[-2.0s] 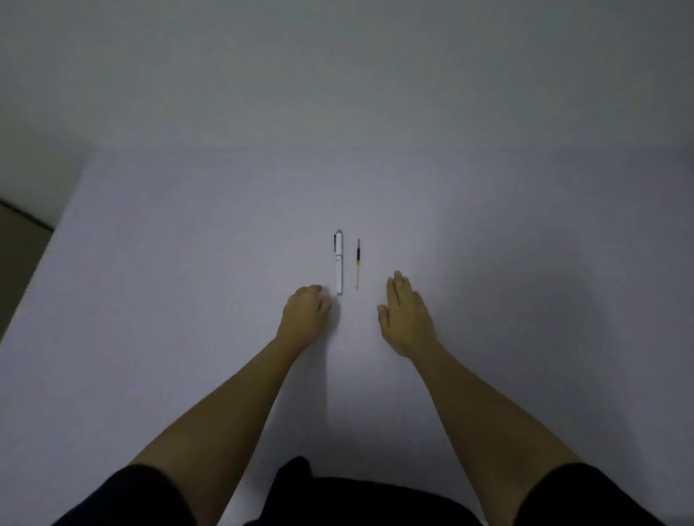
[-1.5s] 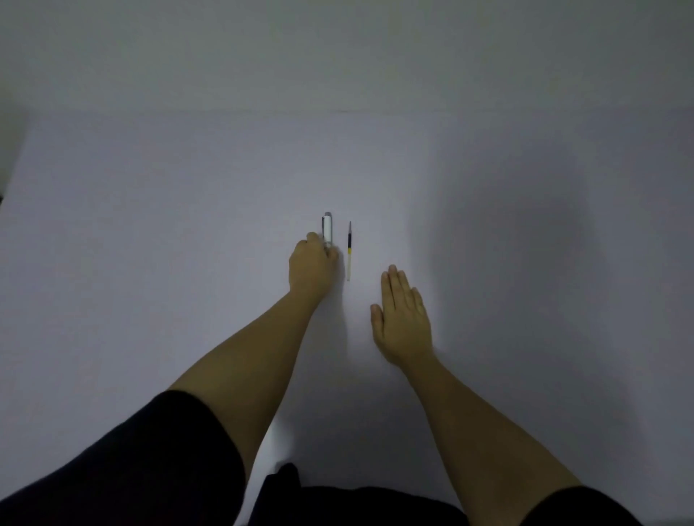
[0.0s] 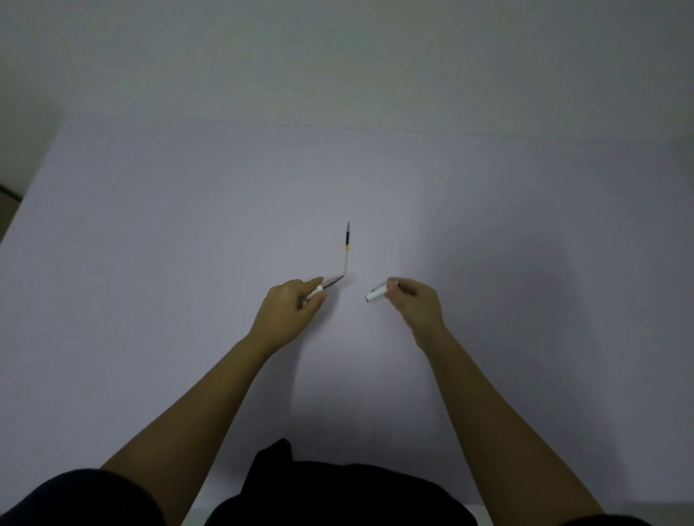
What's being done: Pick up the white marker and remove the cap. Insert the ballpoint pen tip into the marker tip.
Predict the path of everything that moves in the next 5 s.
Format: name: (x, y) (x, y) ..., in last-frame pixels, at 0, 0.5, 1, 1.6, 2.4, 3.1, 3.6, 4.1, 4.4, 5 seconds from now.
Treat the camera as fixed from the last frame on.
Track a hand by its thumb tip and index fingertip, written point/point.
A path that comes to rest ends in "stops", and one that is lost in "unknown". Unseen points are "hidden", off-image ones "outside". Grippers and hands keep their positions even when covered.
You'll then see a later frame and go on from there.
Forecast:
white pen barrel: (311, 295) (315, 288) (326, 282) (330, 281) (332, 283) (328, 275) (331, 275) (329, 275) (329, 273) (328, 267)
white pen cap with clip: (378, 292) (371, 314) stops
silver conical pen tip: (333, 281) (335, 270) (360, 270) (368, 271) (367, 276) (371, 263) (368, 263) (372, 257) (372, 252) (371, 244)
left hand: (321, 287)/(320, 273) (322, 278)/(323, 265) (331, 281)/(341, 267) (333, 281)/(332, 291) (338, 283)/(340, 283) (335, 276)/(341, 273) (335, 276)/(341, 275) (332, 274)/(338, 281) (332, 271)/(340, 280) (332, 267)/(340, 260)
right hand: (390, 285)/(388, 283) (379, 299)/(384, 295) (379, 241)/(368, 240) (365, 279)/(359, 263) (361, 271)/(361, 276) (362, 265)/(363, 265) (364, 258)/(369, 261) (365, 258)/(365, 250) (367, 256)/(367, 251) (361, 237)/(366, 235)

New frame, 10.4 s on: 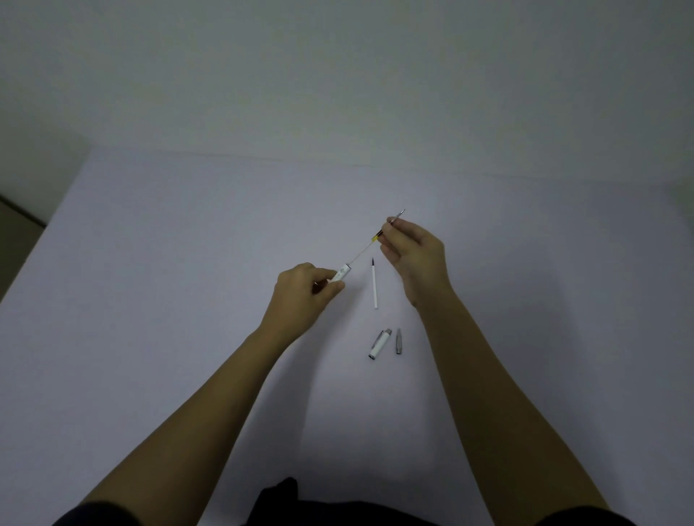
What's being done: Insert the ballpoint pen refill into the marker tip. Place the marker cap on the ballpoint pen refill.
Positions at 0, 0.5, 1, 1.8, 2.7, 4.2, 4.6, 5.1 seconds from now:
white pen barrel: (334, 280) (344, 274) (347, 276) (346, 281) (347, 285) stops
silver conical pen tip: (398, 342) (398, 342) (398, 342) (417, 263) (404, 243) (384, 278) stops
black and yellow pen refill: (375, 239) (364, 258) (366, 262) (364, 269) (366, 273) hidden hidden hidden
left hand: (340, 279)/(338, 275) (353, 273)/(353, 267) (357, 275)/(358, 275) (353, 281)/(353, 280) (355, 285)/(353, 282) stops
right hand: (384, 227)/(386, 220) (379, 243)/(374, 243) (402, 279)/(395, 288) (413, 261)/(419, 255) (403, 239)/(409, 234) (381, 266)/(380, 278) (381, 270)/(383, 288) (382, 266)/(382, 276)

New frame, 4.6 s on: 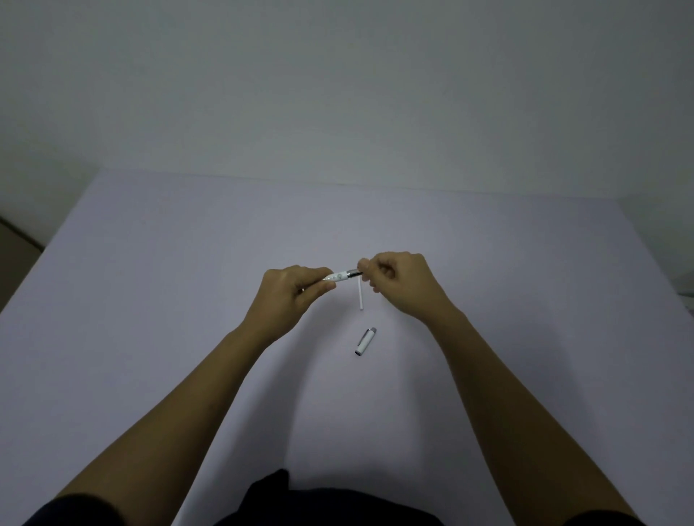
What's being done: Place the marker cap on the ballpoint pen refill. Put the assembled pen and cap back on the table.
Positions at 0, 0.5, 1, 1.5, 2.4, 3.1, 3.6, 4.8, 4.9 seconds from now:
white pen barrel: (325, 280) (327, 276) (328, 277) (331, 273) (333, 273) (321, 275) (310, 278) (320, 270) (319, 270)
white pen cap with clip: (365, 342) (365, 342) (365, 342) (365, 342) (365, 342) (365, 342) (365, 340) (355, 246) (352, 249)
silver conical pen tip: (360, 272) (361, 267) (364, 266) (363, 263) (366, 264) (355, 260) (343, 263) hidden hidden
left hand: (331, 279)/(336, 277) (332, 275)/(338, 272) (336, 275)/(339, 273) (336, 271)/(341, 268) (341, 273)/(344, 266) (327, 273)/(329, 275) (317, 277)/(317, 281) (324, 269)/(325, 272) (324, 267)/(326, 269)
right hand: (360, 261)/(362, 278) (360, 257)/(361, 267) (362, 264)/(363, 262) (365, 258)/(370, 269) (367, 249)/(380, 277) (376, 248)/(367, 261) (364, 337)/(372, 334) (362, 235)/(376, 240) (359, 239)/(372, 245)

